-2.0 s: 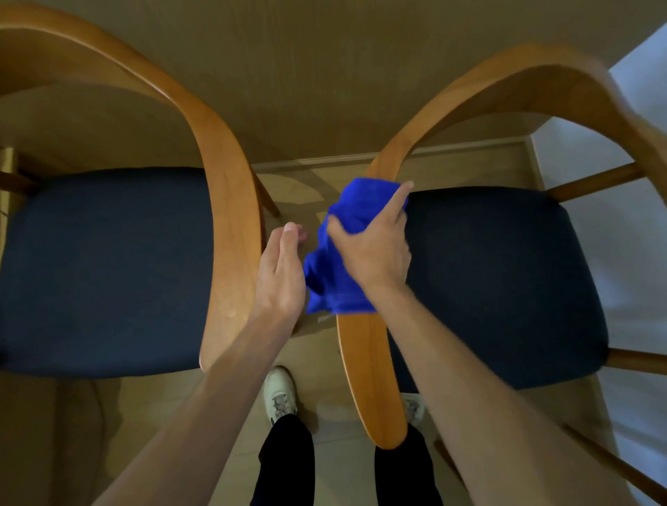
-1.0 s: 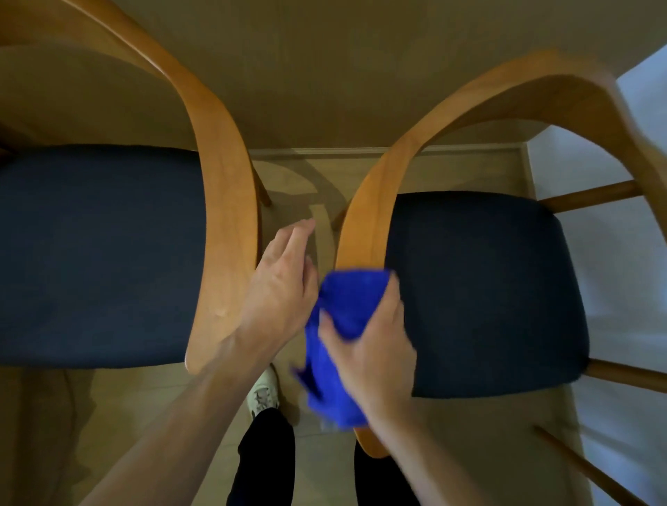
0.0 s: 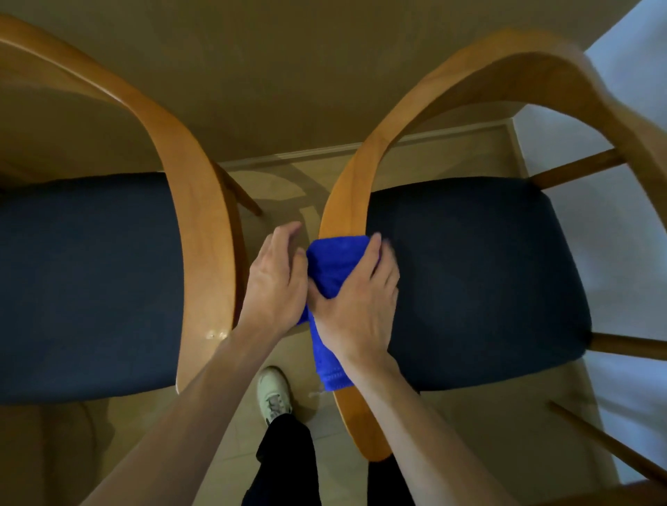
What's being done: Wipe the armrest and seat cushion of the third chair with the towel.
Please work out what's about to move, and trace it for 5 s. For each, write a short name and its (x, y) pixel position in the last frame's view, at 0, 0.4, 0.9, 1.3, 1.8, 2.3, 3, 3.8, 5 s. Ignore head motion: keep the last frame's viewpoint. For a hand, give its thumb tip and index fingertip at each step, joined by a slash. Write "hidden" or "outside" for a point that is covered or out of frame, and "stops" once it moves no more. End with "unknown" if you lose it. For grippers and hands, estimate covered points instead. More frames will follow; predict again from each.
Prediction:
blue towel: (342, 308) (374, 134) (413, 117) (356, 174) (415, 118) (551, 91) (497, 72) (375, 131) (599, 142)
left hand: (299, 246)/(301, 221) (348, 176)/(333, 147) (384, 200)/(348, 143) (347, 218)/(300, 168) (411, 157)/(360, 116) (536, 80)/(555, 53) (477, 91)/(473, 50) (354, 172)/(328, 152) (582, 159)/(607, 117)
right hand: (301, 274)/(376, 229) (404, 85)/(394, 94) (429, 122)/(385, 100) (364, 194)/(330, 183) (421, 119)/(401, 104) (550, 116)/(568, 75) (508, 87)/(512, 49) (363, 133)/(342, 113) (600, 162)/(640, 123)

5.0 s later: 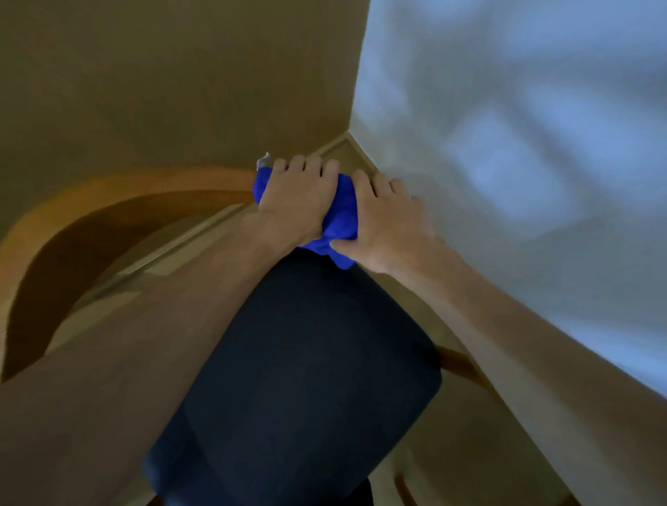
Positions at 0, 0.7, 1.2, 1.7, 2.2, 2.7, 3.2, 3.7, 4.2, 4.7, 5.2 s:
blue towel: (325, 212) (464, 331) (418, 290) (312, 214) (336, 216) (482, 357) (483, 345) (344, 225) (121, 214) outside outside
left hand: (322, 233)/(323, 181) (475, 362)/(520, 311) (420, 280)/(455, 221) (287, 215)/(289, 175) (326, 229)/(331, 177) (505, 369)/(534, 345) (474, 358)/(526, 319) (322, 224)/(338, 179) (83, 233)/(69, 191) (15, 447)/outside outside
right hand: (330, 239)/(354, 177) (467, 378)/(534, 327) (401, 298)/(450, 240) (291, 219)/(310, 173) (327, 239)/(359, 175) (483, 406)/(526, 395) (465, 383)/(502, 338) (332, 238)/(359, 191) (130, 232)/(116, 173) outside outside

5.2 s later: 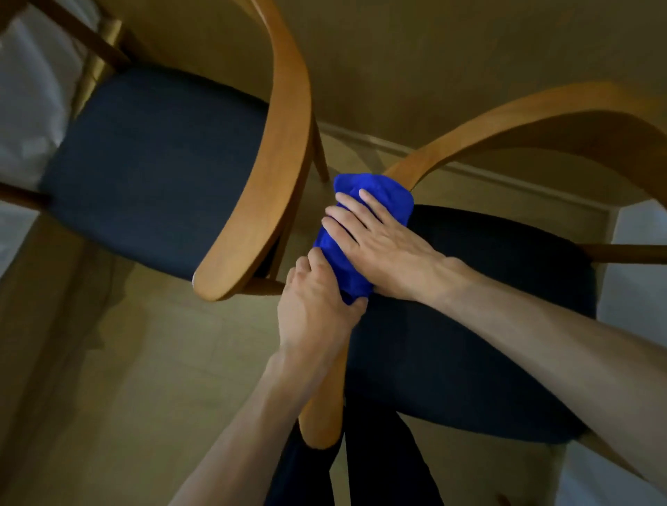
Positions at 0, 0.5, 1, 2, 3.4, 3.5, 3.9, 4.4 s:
blue towel: (360, 232) (327, 319) (319, 372) (381, 213) outside outside outside outside
left hand: (366, 289)/(328, 252) (349, 388)/(302, 363) (361, 454)/(303, 382) (393, 234)/(352, 179) outside outside outside outside
right hand: (359, 262)/(331, 210) (327, 343)/(291, 308) (328, 385)/(286, 371) (392, 213)/(369, 169) outside outside outside outside

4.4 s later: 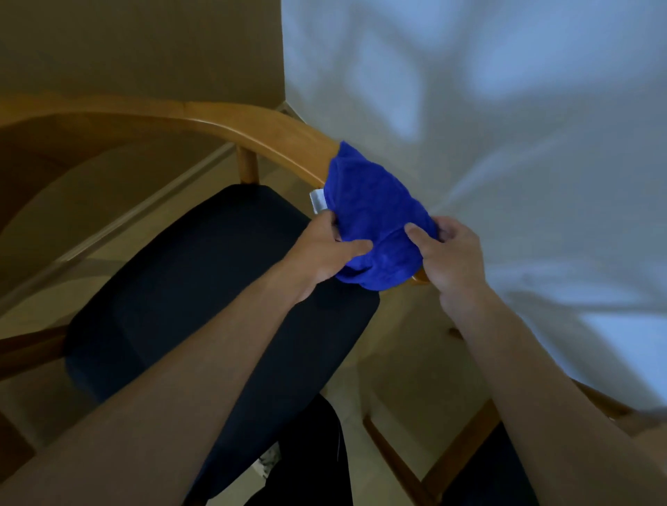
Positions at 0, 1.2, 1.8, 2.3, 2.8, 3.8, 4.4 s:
blue towel: (373, 219) (310, 177) (185, 153) (117, 303) outside outside outside
left hand: (373, 244)/(356, 221) (299, 185)/(290, 164) (177, 200)/(181, 188) (91, 301)/(89, 296) outside outside outside
right hand: (409, 223)/(414, 224) (291, 190)/(314, 119) (189, 192)/(160, 145) (159, 331)/(163, 270) outside (8, 37)/outside outside

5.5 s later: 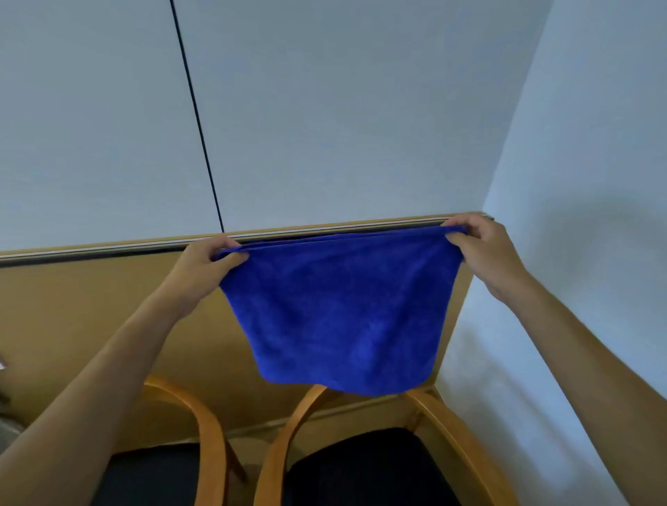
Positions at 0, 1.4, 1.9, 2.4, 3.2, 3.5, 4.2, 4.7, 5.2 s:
blue towel: (344, 311) (373, 404) outside outside (376, 479) (378, 422) (375, 474) (378, 483) (358, 438)
left hand: (245, 255)/(247, 259) (308, 423)/(313, 417) outside outside/(307, 497) (376, 456)/(373, 454) (363, 418)/(361, 396) (357, 489)/(355, 476) (367, 489)/(363, 463) (348, 440)/(344, 424)
right hand: (451, 234)/(439, 225) (443, 394)/(434, 393) outside (411, 469)/(410, 458) (390, 492)/(389, 494) (400, 433)/(402, 422) (395, 485)/(396, 477) (386, 493)/(380, 459) (369, 433)/(360, 420)

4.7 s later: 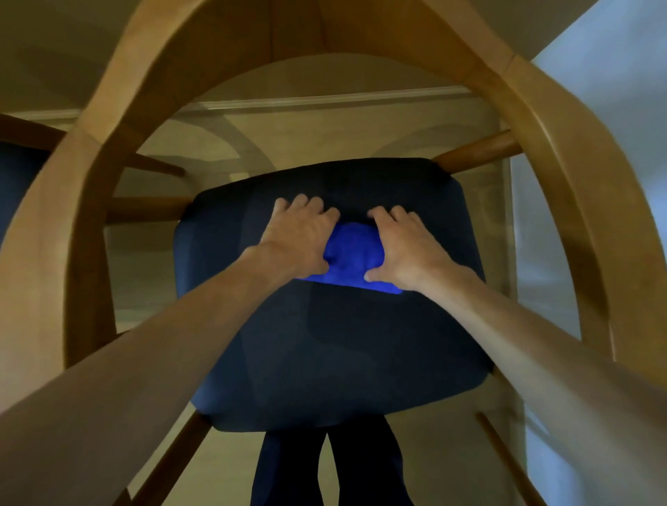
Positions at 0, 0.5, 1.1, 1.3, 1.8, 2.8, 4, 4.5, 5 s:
blue towel: (352, 256) (331, 173) (341, 223) (343, 215) (344, 146) (311, 156) (225, 219) (225, 279) (220, 325)
left hand: (329, 263)/(333, 217) (307, 172)/(304, 137) (329, 256)/(321, 231) (331, 256)/(318, 178) (317, 172)/(312, 131) (278, 167)/(289, 144) (210, 337)/(174, 315) (197, 364)/(173, 331) (200, 364)/(172, 329)
right hand: (364, 274)/(369, 215) (358, 167)/(343, 135) (362, 255)/(358, 222) (361, 257)/(359, 169) (372, 165)/(355, 142) (341, 186)/(305, 115) (250, 226)/(211, 205) (267, 271)/(213, 245) (244, 324)/(202, 322)

